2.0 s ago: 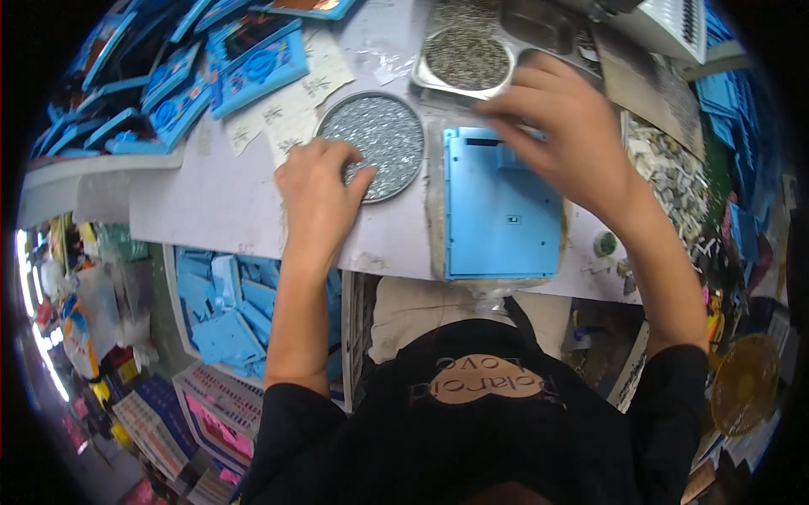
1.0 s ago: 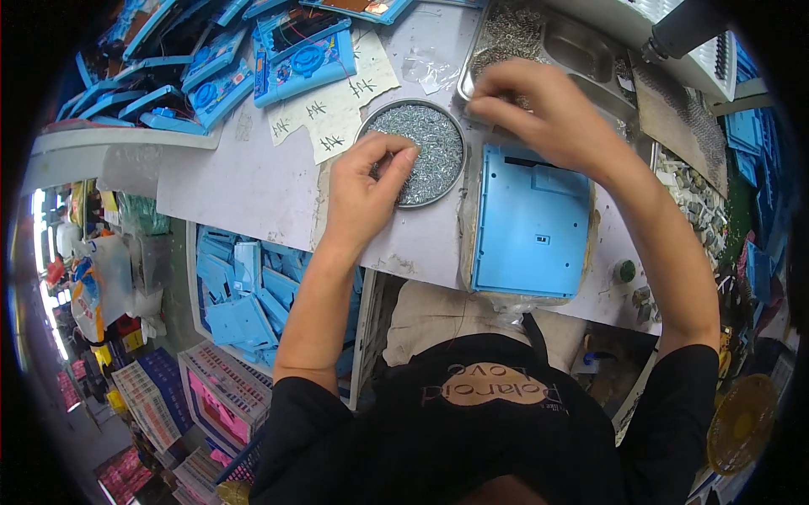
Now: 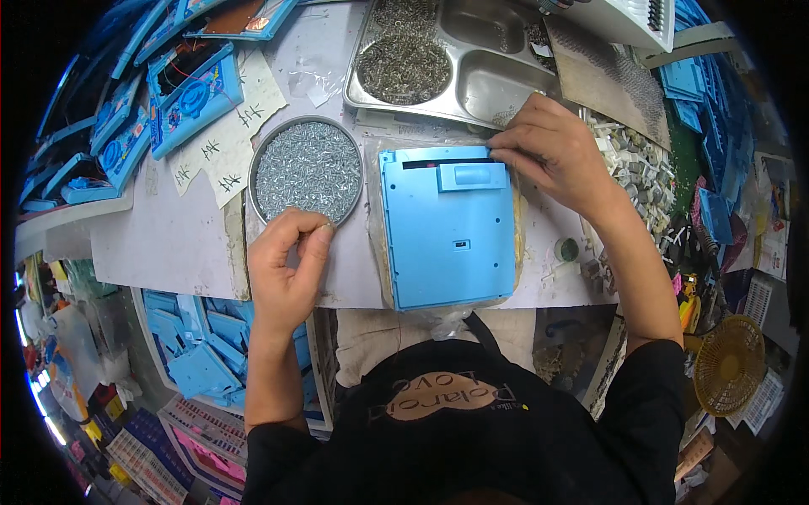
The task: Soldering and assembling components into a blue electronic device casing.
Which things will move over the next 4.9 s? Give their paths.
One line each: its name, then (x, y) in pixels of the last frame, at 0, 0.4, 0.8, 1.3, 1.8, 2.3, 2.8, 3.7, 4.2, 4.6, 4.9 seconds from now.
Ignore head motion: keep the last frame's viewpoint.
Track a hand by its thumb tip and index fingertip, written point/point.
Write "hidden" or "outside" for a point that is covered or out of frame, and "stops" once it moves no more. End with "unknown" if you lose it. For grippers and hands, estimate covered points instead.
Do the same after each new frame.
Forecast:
gray electric screwdriver: outside outside outside outside outside outside outside outside outside outside (654, 245)
left hand: (325, 232)/(325, 230) (333, 235)/(332, 234) (342, 240)/(343, 240) (337, 244)/(338, 246) (352, 252)/(348, 253) (353, 252)/(350, 251) (376, 257)/(373, 256) (358, 258)/(365, 281) (352, 251)/(346, 256) (406, 250)/(407, 241) (426, 246)/(431, 238)
right hand: (502, 151)/(504, 143) (503, 225)/(508, 215) (498, 211)/(504, 199) (528, 216)/(536, 216) (507, 231)/(515, 222) (501, 207)/(504, 198) (503, 266)/(508, 259) (393, 239)/(399, 223) (409, 185)/(409, 167) outside (710, 251)/(571, 44)

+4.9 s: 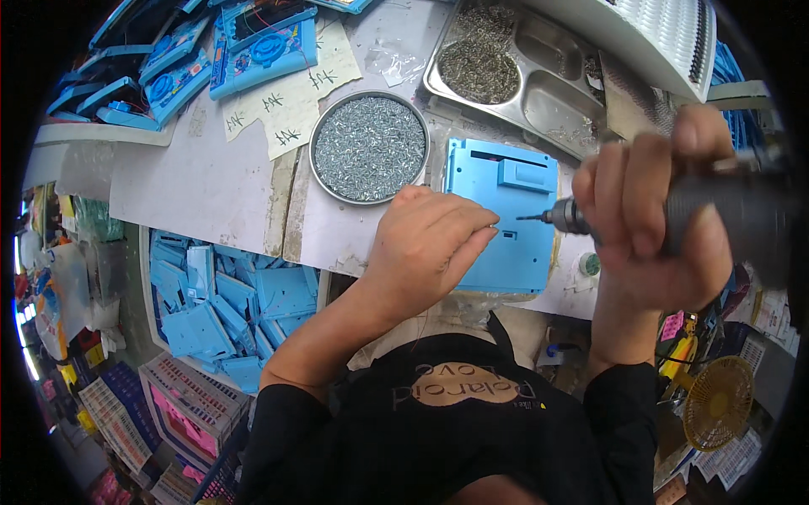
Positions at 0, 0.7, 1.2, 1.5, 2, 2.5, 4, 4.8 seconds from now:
gray electric screwdriver: (695, 217) (662, 188) (693, 324) (683, 335) (682, 336) (682, 242) (652, 185) (568, 58)
left hand: (481, 230)/(489, 222) (380, 157)/(372, 146) (364, 134)/(348, 137) (402, 178)/(389, 171) (492, 250)/(484, 244) (493, 250)/(489, 242) (492, 270)/(488, 250) (461, 242)/(447, 236)
right hand: (729, 220)/(658, 86) (689, 220)/(655, 141) (656, 353)/(660, 292) (638, 350)/(639, 301) (597, 350)/(622, 333) (628, 283)/(639, 258) (694, 328)/(687, 255) (563, 87)/(541, 71)

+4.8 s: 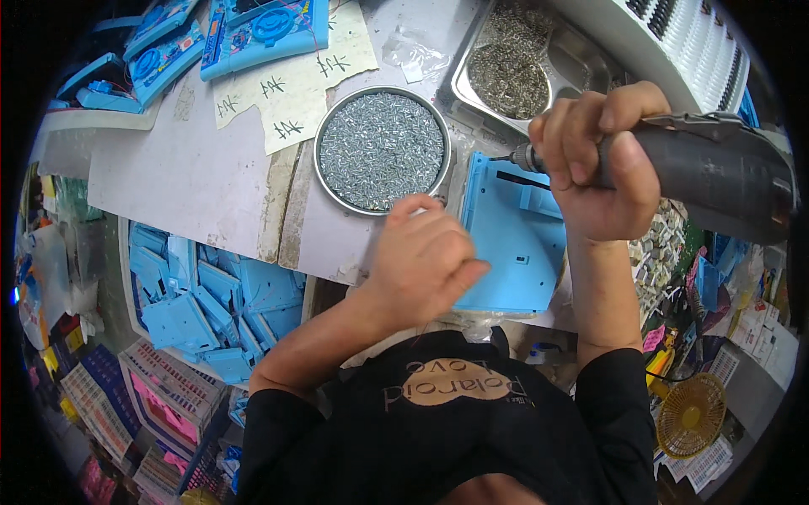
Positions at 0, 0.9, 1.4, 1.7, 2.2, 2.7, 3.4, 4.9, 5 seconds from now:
gray electric screwdriver: (676, 167) (688, 219) (650, 159) (641, 135) (649, 178) (674, 302) (582, 333) (697, 350) (697, 338)
left hand: (475, 264)/(462, 258) (431, 191)/(427, 168) (387, 161)/(382, 157) (423, 203)/(420, 198) (448, 223)/(451, 216) (456, 252)/(453, 239) (407, 182)/(389, 177) (484, 275)/(519, 246) (495, 271)/(529, 242)
right hand: (631, 154)/(610, 126) (668, 226)/(647, 163) (564, 128)/(569, 121) (538, 115)/(556, 127) (571, 178)/(574, 164) (655, 358)/(636, 284) (451, 325)/(494, 294) (670, 349)/(672, 311) (682, 336)/(682, 299)

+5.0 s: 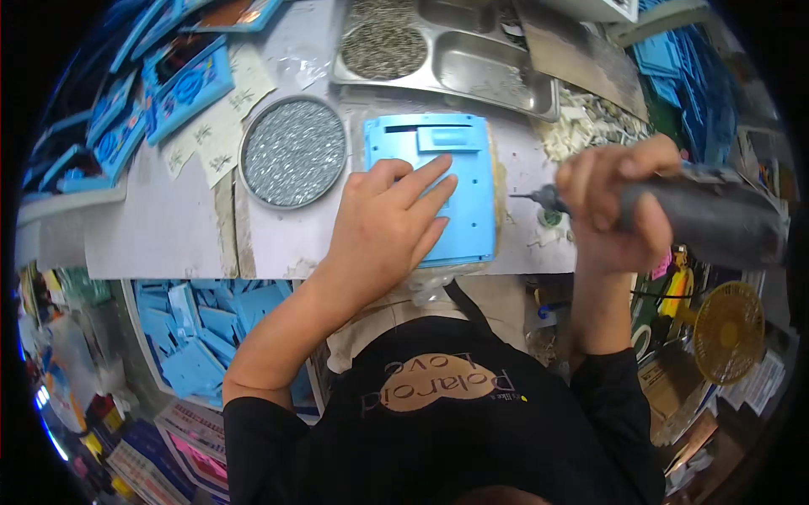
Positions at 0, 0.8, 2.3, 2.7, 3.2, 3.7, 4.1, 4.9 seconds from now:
gray electric screwdriver: (676, 212) (660, 231) (551, 12) stops
open blue casing with brown circuit board: hidden hidden hidden (405, 146) (435, 197) (434, 190) stops
left hand: (430, 223)/(452, 182) (432, 158)/(432, 116) unknown
right hand: (648, 210)/(627, 166) (627, 227)/(616, 193) (536, 194)/(532, 160) (488, 122)/(435, 91) (484, 201)/(484, 169) (495, 299)/(484, 277) (418, 275)/(413, 243) (607, 27)/(604, 27)

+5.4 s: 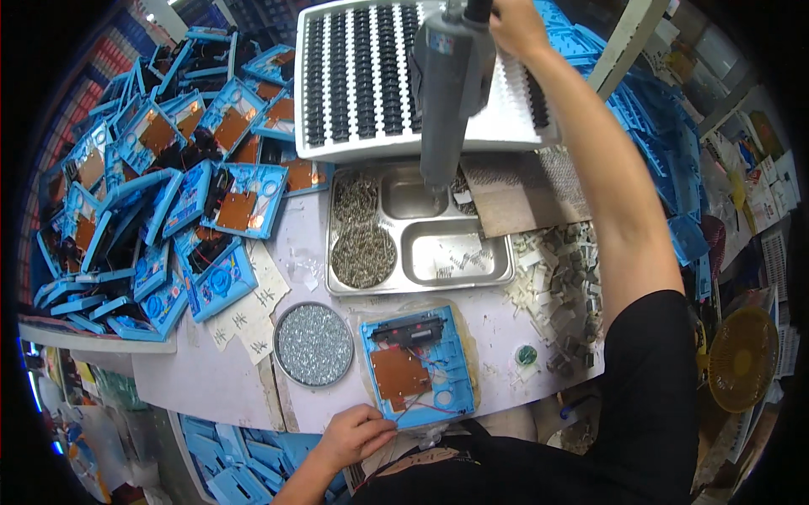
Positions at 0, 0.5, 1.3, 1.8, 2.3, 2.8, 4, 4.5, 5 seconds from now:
white plastic lever piece: hidden hidden hidden hidden (570, 309) (464, 252) (471, 417) (467, 424) (521, 380)
left hand: (392, 435)/(392, 426) (396, 431)/(394, 423) (390, 433)/(390, 424) (421, 290)/(422, 285) (426, 239)/(424, 229) (440, 247)/(436, 234) (432, 411)/(448, 391) (450, 408)/(458, 390) (447, 388)/(447, 377)
right hand: (482, 10)/(485, 1) (463, 391)/(457, 381) (511, 348)/(508, 335) (567, 283)/(568, 277) (560, 310)/(563, 298) (448, 262)/(450, 244) (475, 426)/(467, 408) (479, 431)/(469, 414) (532, 386)/(519, 368)

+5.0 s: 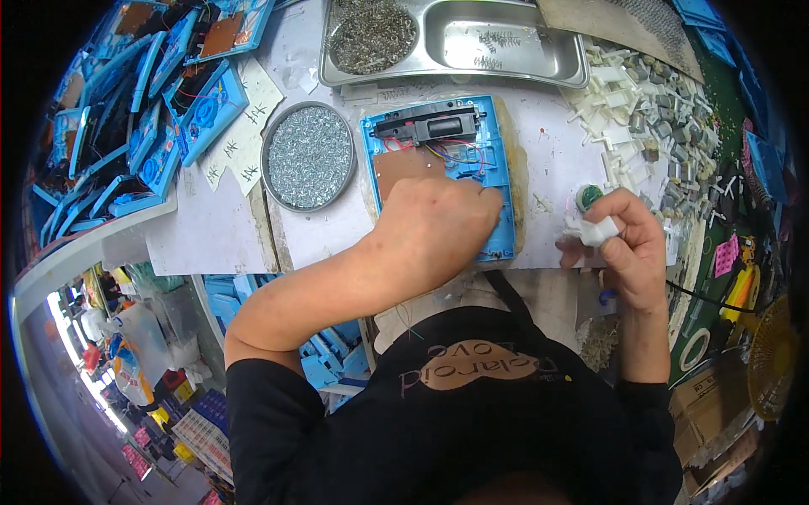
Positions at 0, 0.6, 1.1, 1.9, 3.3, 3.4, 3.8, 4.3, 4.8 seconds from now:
white plastic lever piece: (592, 231) (483, 198) (472, 199) (485, 197) stops
small silver motor: hidden hidden hidden (670, 117) (599, 197) (594, 197) (592, 207) (521, 226) (515, 246)
left hand: (481, 222)/(483, 206) (438, 199)/(432, 194) (439, 201)/(436, 198) (436, 203)/(433, 196) (541, 202)/(556, 189) (501, 237)/(517, 230) (495, 259)/(509, 242) (501, 257)/(496, 219) (487, 256)/(494, 250)
right hand: (603, 245)/(586, 214) (516, 213)/(508, 188) (496, 214)/(489, 189) (664, 108)/(665, 97) (611, 210)/(602, 180) (607, 212)/(597, 181) (588, 239)/(591, 182) (525, 255)/(513, 200) (521, 254)/(518, 213)

